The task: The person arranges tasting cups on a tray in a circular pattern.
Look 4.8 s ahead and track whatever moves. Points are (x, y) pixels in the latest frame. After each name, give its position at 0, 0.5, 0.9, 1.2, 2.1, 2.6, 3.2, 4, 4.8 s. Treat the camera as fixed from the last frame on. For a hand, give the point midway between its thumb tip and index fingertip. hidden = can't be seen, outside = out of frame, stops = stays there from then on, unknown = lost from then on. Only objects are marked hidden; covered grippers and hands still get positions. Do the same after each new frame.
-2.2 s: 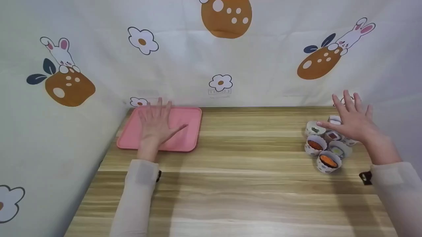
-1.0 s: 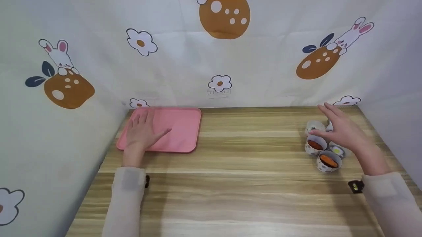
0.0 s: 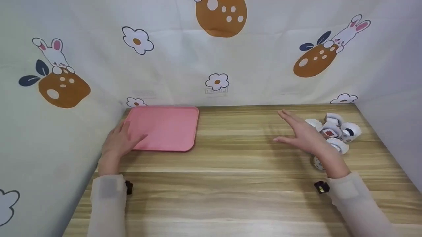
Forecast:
pink plastic tray: (158, 128) (158, 128) (158, 128) (158, 128) (158, 128) (158, 127) (160, 128) (165, 128) (173, 131)
left hand: (135, 128) (126, 131) (123, 132) (120, 136) (115, 140) (115, 142) (115, 145) (122, 147) (128, 153)
right hand: (273, 127) (257, 130) (247, 131) (238, 133) (203, 136) (196, 137) (193, 140) (197, 146) (206, 149)

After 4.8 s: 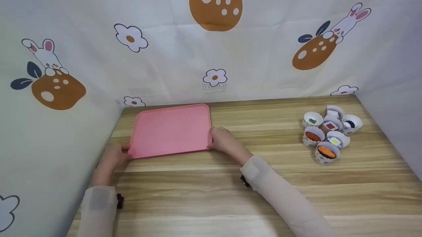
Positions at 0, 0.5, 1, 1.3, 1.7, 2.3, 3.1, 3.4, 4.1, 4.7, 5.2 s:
pink plastic tray: (171, 130) (180, 133) (189, 134) (195, 136) (204, 137) (217, 138) (234, 137) (239, 136) (245, 136) stops
left hand: (128, 153) (137, 157) (146, 159) (152, 160) (162, 160) (175, 162) (190, 162) (195, 160) (201, 161) (203, 163) (201, 151)
right hand: (206, 147) (216, 149) (225, 152) (232, 153) (243, 155) (256, 157) (272, 156) (278, 155) (285, 156) stops

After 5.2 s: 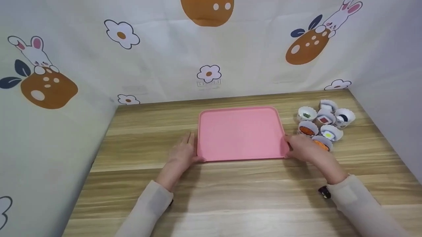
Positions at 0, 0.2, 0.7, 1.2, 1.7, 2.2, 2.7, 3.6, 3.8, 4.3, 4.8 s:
right hand: (281, 152) (281, 152) (282, 152) (281, 150) (280, 144) (287, 138) (302, 127) (347, 103) (351, 103) (351, 106) (348, 112)

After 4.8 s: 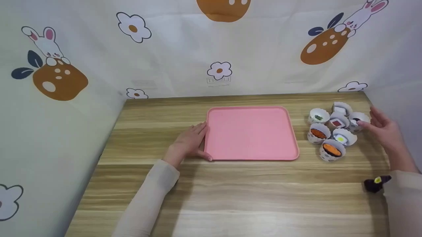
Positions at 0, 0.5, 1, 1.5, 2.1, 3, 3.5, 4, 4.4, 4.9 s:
paper cup with black-banded white sushi: (359, 121) (359, 121) (359, 121) (359, 122) (363, 121) (365, 119) (367, 116) (360, 113) (353, 112) (339, 111)
right hand: (363, 116) (356, 120) (355, 119) (355, 119) (360, 119) (363, 116) (364, 113) (356, 111) (347, 110) (335, 110)

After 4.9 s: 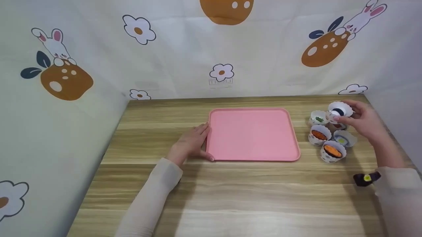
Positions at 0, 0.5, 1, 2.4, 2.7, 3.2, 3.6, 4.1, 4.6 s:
paper cup with black-banded white sushi: (340, 113) (327, 111) (314, 108) (277, 108) (271, 109) (262, 108) (254, 109) (252, 109) (251, 110)
right hand: (336, 111) (322, 109) (310, 106) (274, 107) (267, 108) (259, 107) (252, 108) (250, 108) (248, 109)

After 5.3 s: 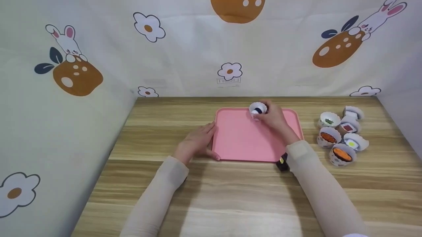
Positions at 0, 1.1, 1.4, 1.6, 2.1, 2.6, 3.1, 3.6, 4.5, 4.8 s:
right hand: (255, 110) (259, 110) (262, 110) (263, 110) (268, 111) (272, 113) (277, 117) (282, 120) (299, 128) (307, 131)

